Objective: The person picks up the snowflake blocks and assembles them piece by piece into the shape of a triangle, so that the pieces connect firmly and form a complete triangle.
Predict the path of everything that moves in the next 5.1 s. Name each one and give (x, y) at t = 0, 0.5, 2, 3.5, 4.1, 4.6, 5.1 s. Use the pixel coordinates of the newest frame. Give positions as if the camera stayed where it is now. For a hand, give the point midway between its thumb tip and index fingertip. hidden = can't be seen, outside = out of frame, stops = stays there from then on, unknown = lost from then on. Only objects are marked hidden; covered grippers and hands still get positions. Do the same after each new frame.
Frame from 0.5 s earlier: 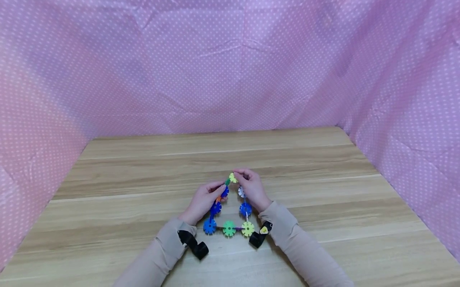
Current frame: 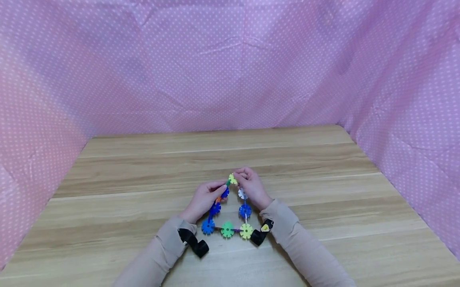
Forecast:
triangle of colorful snowflake blocks: (229, 211) (228, 214) (229, 211) (237, 214) (239, 217) (238, 220) (237, 202)
right hand: (232, 175) (229, 179) (233, 189) (230, 189) (229, 190) (229, 193) (236, 178)

